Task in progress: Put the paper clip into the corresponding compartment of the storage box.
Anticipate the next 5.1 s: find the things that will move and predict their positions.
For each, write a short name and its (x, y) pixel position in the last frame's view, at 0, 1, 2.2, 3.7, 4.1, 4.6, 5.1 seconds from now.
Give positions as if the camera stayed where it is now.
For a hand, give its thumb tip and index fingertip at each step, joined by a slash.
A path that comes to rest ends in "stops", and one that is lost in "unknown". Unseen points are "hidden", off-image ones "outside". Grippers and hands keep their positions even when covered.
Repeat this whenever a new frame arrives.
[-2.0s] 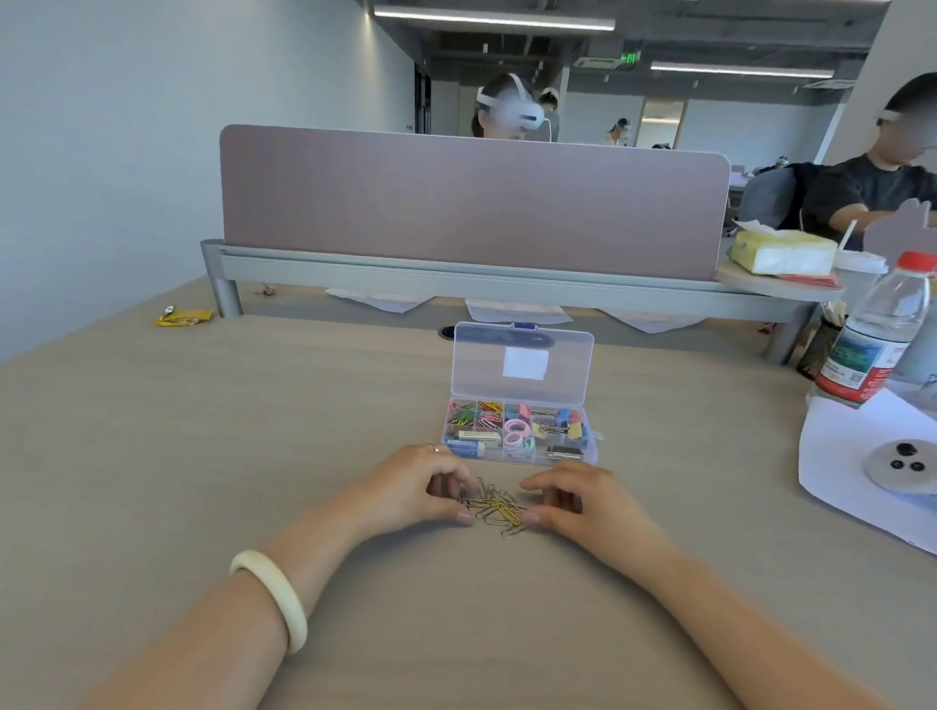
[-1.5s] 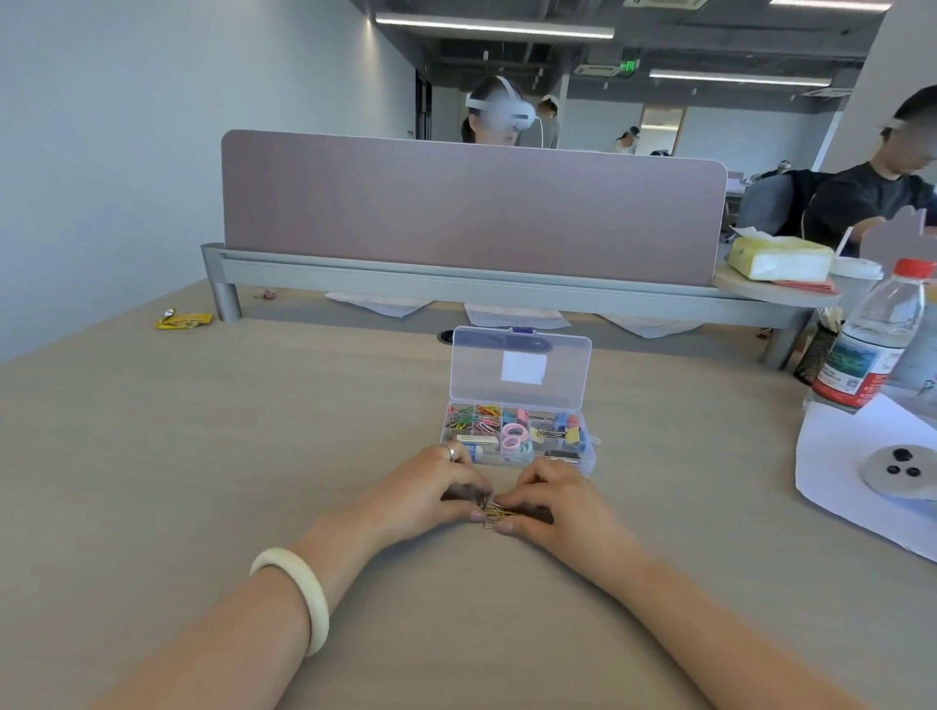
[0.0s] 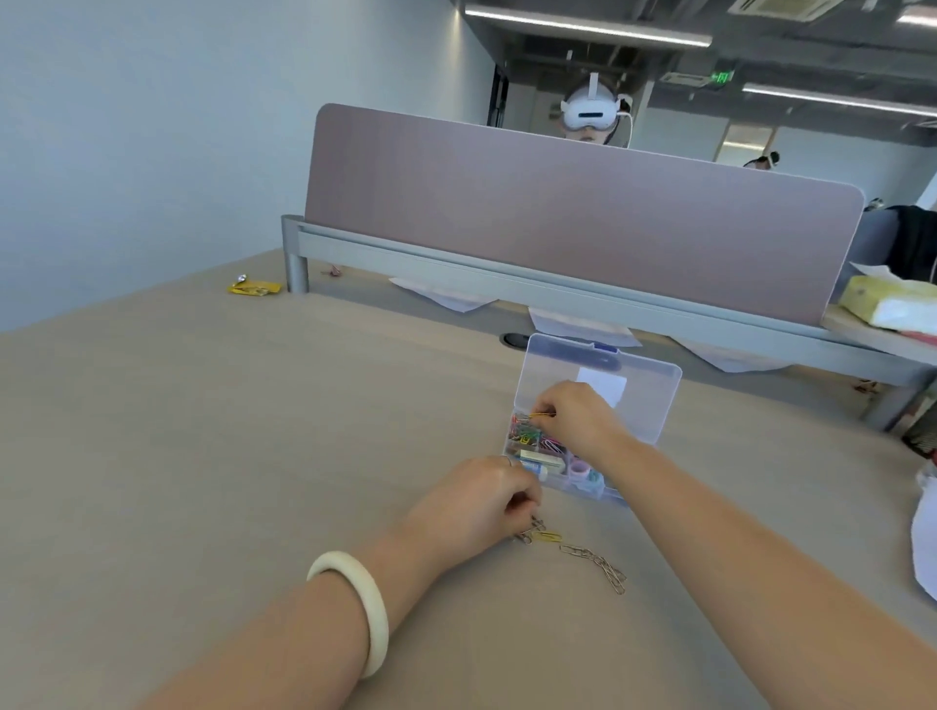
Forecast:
bunch of mixed paper clips: (531, 517) (524, 431) hidden hidden hidden hidden hidden
small bunch of yellow and silver paper clips: (564, 545) (564, 545) (572, 548) (590, 529) (571, 434) (546, 436) hidden
small bunch of silver paper clips: hidden (518, 533) (541, 526) (529, 531) (526, 530) (525, 525) (528, 426)
left hand: (523, 498)/(529, 504) (522, 427)/(530, 425) (536, 536)/(538, 505) (533, 524)/(522, 528) (532, 521)/(518, 522) (530, 517)/(517, 516) (529, 419)/(520, 424)
right hand: (536, 415)/(543, 423) (586, 529)/(587, 535) (579, 562)/(584, 533) (586, 522)/(598, 538) (575, 426)/(586, 444) (547, 429)/(549, 443) (591, 595)/(597, 565)

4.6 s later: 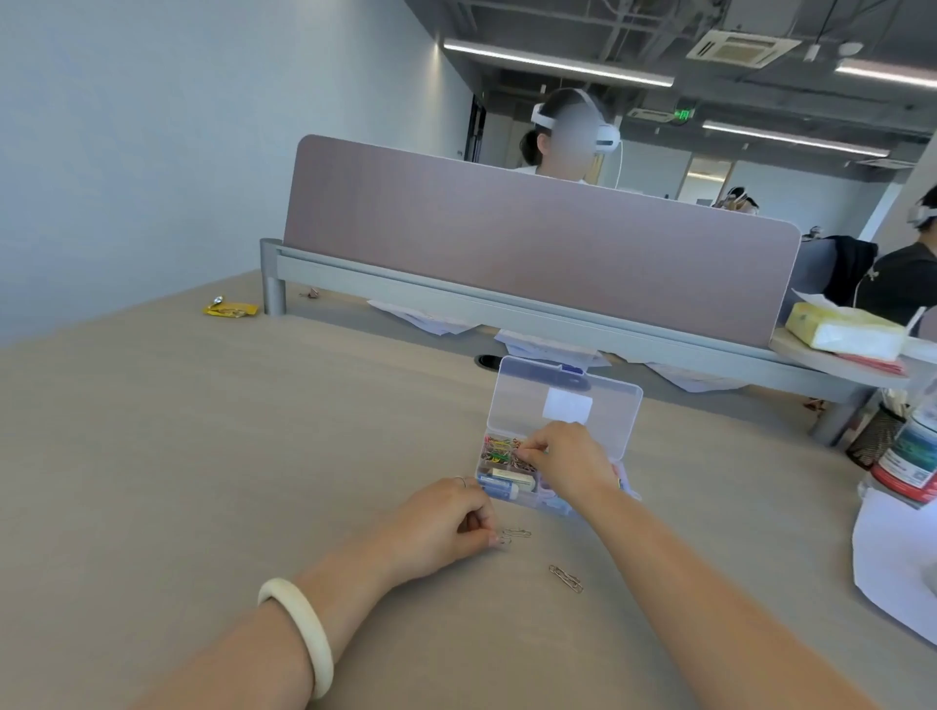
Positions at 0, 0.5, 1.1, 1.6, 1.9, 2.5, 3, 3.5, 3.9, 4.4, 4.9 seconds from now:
small bunch of silver paper clips: (496, 539) (500, 443) (518, 451) hidden hidden hidden hidden hidden hidden hidden hidden
few silver paper clips: (565, 578) (564, 576) (555, 574) (580, 520) (534, 435) (520, 438) hidden hidden hidden hidden hidden
single silver paper clip: (517, 533) (517, 533) (517, 533) (517, 533) (517, 533) (523, 531) (527, 533) (526, 536) (527, 534) (512, 529) (524, 452)
left hand: (502, 531)/(489, 530) (501, 437)/(494, 441) (515, 447)/(522, 445) (502, 449)/(513, 445) (499, 462)/(503, 465) (532, 538)/(521, 513) (531, 533)/(523, 525) (530, 528)/(517, 523) (532, 524)/(519, 521) (508, 518)/(503, 517) (518, 444)/(519, 452)
right hand: (519, 446)/(522, 460) (559, 605)/(564, 576) (559, 566)/(578, 577) (586, 522)/(595, 536) (541, 432)/(545, 446) (533, 433)/(515, 428) (536, 451)/(515, 439) (517, 452)/(495, 440) (518, 454)/(494, 446) (636, 491)/(613, 477) (636, 501)/(614, 491)

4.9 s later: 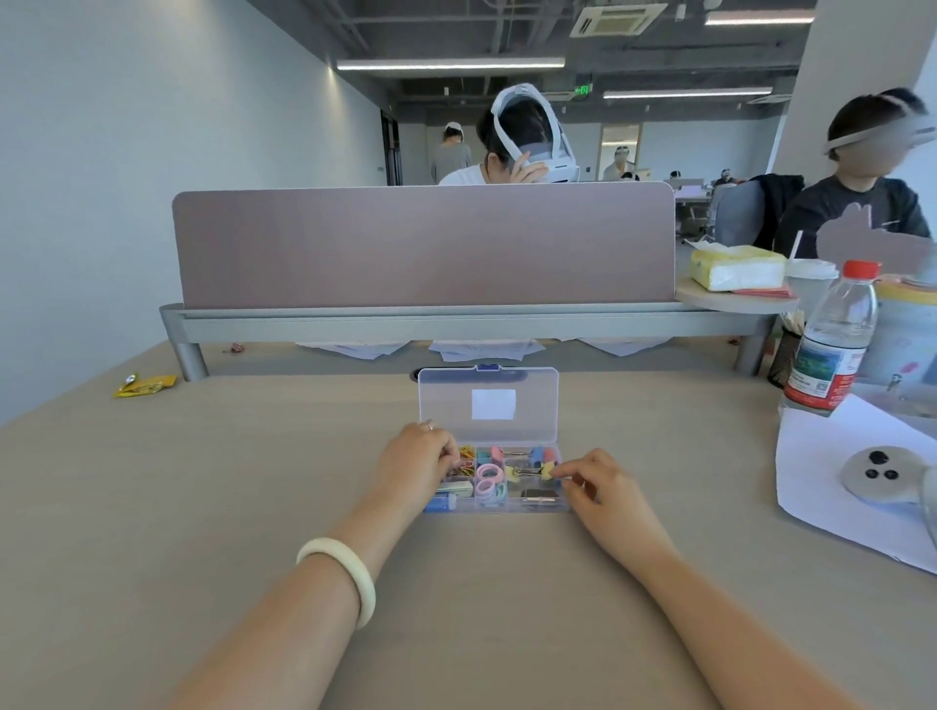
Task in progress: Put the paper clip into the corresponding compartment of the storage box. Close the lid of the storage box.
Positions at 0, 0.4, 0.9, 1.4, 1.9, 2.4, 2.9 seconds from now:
clear plastic storage box with hinged lid: (489, 444) (489, 444) (490, 445) (492, 476) stops
left hand: (450, 453)/(453, 460) (401, 430)/(406, 415) (429, 399)/(425, 366) (423, 494)/(431, 484) (426, 497)/(430, 498) stops
right hand: (569, 479)/(547, 475) (577, 444)/(574, 418) (553, 400)/(549, 373) (562, 492)/(547, 480) (535, 479)/(545, 490) (493, 514)/(490, 482) (495, 503)/(490, 478)

